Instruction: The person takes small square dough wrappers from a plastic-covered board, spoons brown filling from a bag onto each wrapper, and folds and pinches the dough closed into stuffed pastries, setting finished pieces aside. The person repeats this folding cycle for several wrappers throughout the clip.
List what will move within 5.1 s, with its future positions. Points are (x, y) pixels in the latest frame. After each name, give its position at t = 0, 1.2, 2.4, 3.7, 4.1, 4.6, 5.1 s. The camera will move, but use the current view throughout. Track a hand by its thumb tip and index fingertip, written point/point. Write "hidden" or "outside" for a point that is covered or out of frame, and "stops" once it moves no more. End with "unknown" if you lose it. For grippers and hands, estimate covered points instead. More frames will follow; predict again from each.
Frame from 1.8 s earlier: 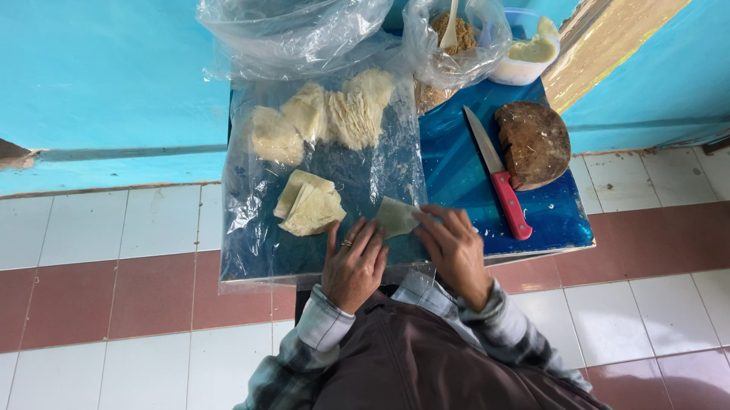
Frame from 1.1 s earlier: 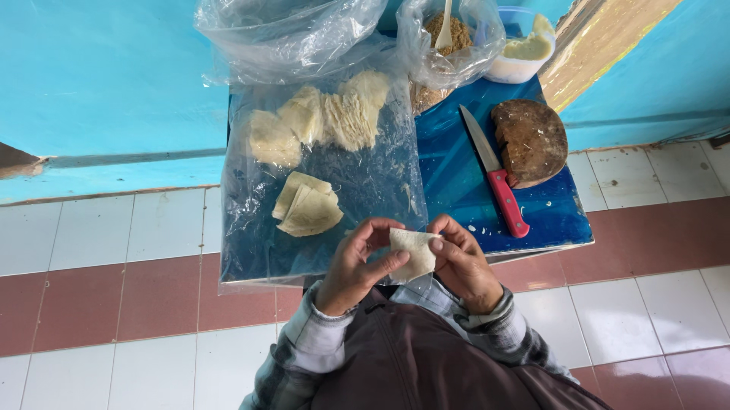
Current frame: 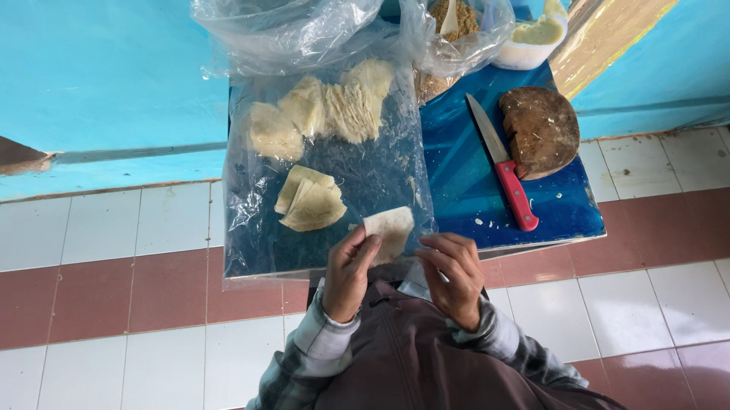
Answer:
small square dough wrapper: (389, 232) (395, 179) (384, 178) stops
clear plastic sheet: (328, 173) (328, 173) (339, 171) (325, 158) stops
left hand: (380, 236)/(391, 226) (384, 200)/(386, 187) (266, 110)/(264, 115) (386, 224)/(383, 205) (409, 216)/(394, 184) (410, 231)/(405, 198) (406, 227)/(402, 199)
right hand: (408, 258)/(413, 245) (410, 192)/(406, 169) (387, 42)/(388, 44) (529, 56)/(542, 35) (537, 61)/(547, 52) (548, 39)/(550, 20) (402, 174)/(386, 166)

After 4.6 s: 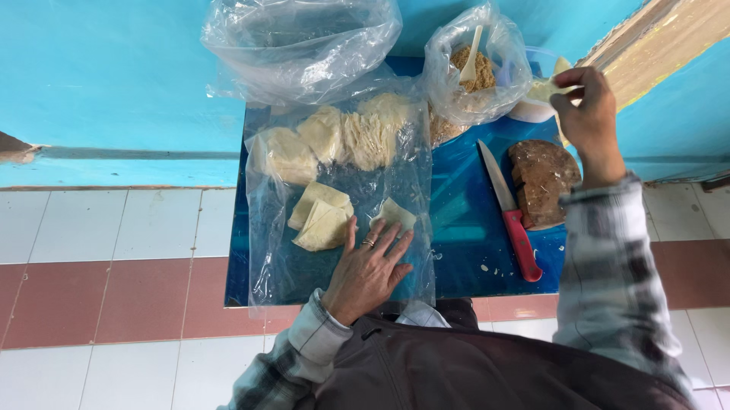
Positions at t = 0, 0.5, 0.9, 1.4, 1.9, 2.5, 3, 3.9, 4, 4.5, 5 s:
white plastic spoon: (470, 63) (470, 63) (470, 63) (470, 63) (470, 63) (469, 75) (479, 71) (498, 63) (499, 64) (436, 156) (404, 215)
left hand: (413, 267)/(409, 232) (408, 261)/(406, 233) (398, 267)/(406, 232) (409, 266)/(407, 233) (412, 267)/(406, 234) (411, 267)/(407, 232) (412, 265)/(408, 233) (406, 264)/(401, 240) (406, 263)/(402, 240) (396, 264)/(396, 249) (378, 255)/(378, 238)
right hand: (555, 94)/(558, 78) (407, 207)/(392, 197) (415, 224)/(392, 201) (412, 219)/(387, 204) (420, 215)/(393, 205) (478, 62)/(471, 58) (481, 54)/(483, 58) (520, 61)/(517, 57) (519, 62)/(517, 58) (455, 153)/(452, 148) (422, 214)/(412, 205)

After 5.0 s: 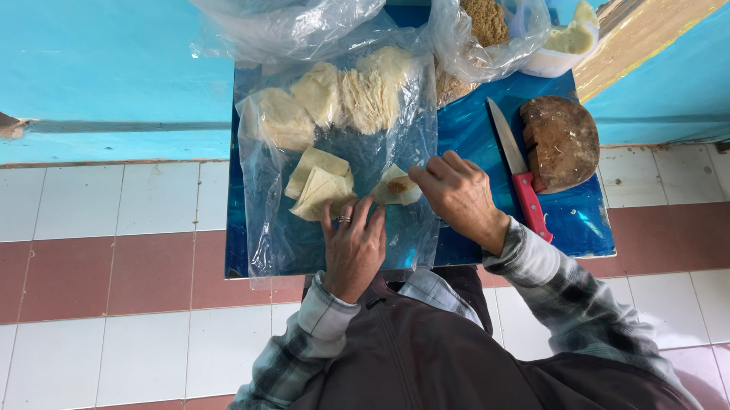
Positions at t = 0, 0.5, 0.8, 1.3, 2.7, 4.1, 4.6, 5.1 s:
white plastic spoon: (407, 182) (396, 192) (427, 137) (483, 37) stops
left hand: (381, 224)/(380, 207) (380, 223)/(380, 203) (369, 213)/(369, 192) (372, 206)/(369, 201) (390, 200)/(394, 188) (390, 186)/(387, 188) (388, 181)/(383, 178) (382, 189)/(385, 186)
right hand: (426, 181)/(415, 171) (421, 197)/(403, 186) (512, 105)/(503, 89) (421, 175)/(425, 169) (412, 197)/(410, 186) (400, 188)/(400, 183) (403, 192)/(400, 185) (399, 185)/(401, 179)

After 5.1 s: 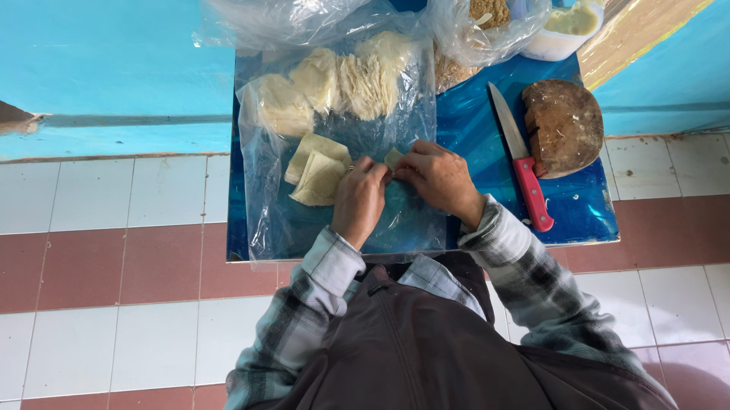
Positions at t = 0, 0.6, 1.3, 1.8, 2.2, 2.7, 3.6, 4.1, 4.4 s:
left hand: (384, 177)/(386, 175) (386, 174)/(386, 171) (385, 175)/(390, 166) (384, 170)/(392, 157) (383, 167)/(389, 152) (378, 169)/(387, 137) (393, 167)/(389, 159) (273, 133)/(268, 123) (133, 108)/(139, 98)
right hand: (400, 173)/(402, 167) (397, 175)/(397, 166) (397, 171)/(397, 160) (399, 167)/(399, 157) (403, 161)/(400, 152) (407, 167)/(394, 142) (406, 180)/(406, 156) (409, 190)/(406, 166) (426, 187)/(423, 177)

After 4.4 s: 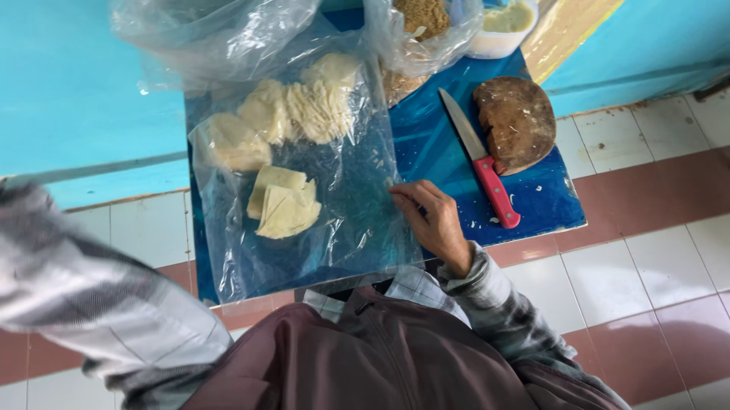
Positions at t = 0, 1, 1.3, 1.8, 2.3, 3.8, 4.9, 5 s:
small square dough wrapper: hidden (77, 277) (194, 219) (140, 204) hidden hidden hidden hidden
left hand: (85, 165)/(90, 155) (107, 275)/(84, 268) (196, 230)/(174, 232) (149, 217)/(146, 211) unknown
right hand: (395, 198)/(391, 188) (399, 199)/(395, 191) (399, 197)/(396, 189) (399, 195)/(396, 188) (399, 200)/(395, 192) (385, 191)/(370, 180) outside outside

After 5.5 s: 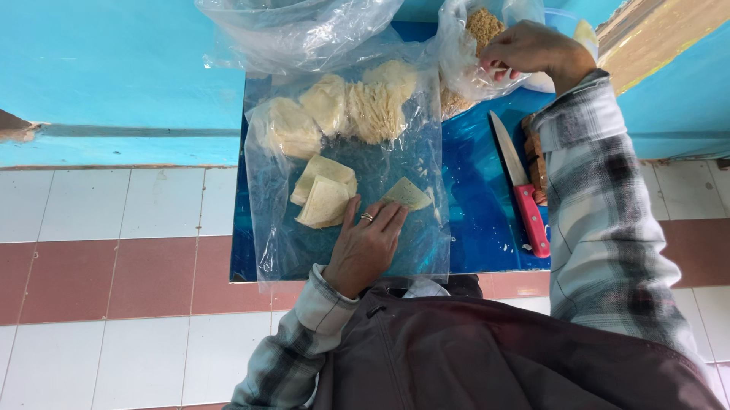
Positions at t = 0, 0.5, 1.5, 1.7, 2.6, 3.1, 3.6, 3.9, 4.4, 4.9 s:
white plastic spoon: (488, 68) (490, 59) (495, 30) (505, 38) (412, 189) (447, 144) (491, 58) stops
left hand: (398, 230)/(403, 207) (395, 230)/(394, 207) (390, 230)/(393, 207) (389, 231)/(392, 207) (381, 220)/(386, 204) (380, 221)/(385, 204) (376, 225)/(382, 207) (379, 216)/(383, 198) (376, 209)/(380, 195) (377, 209)/(381, 195)
right hand: (486, 57)/(485, 61) (501, 64)/(496, 56) (520, 35)/(508, 28) (528, 49)/(518, 42) (441, 204)/(426, 191) (475, 159)/(463, 147) (546, 57)/(557, 38) (563, 71)/(564, 58) (553, 79)/(553, 61) (565, 74)/(558, 66)

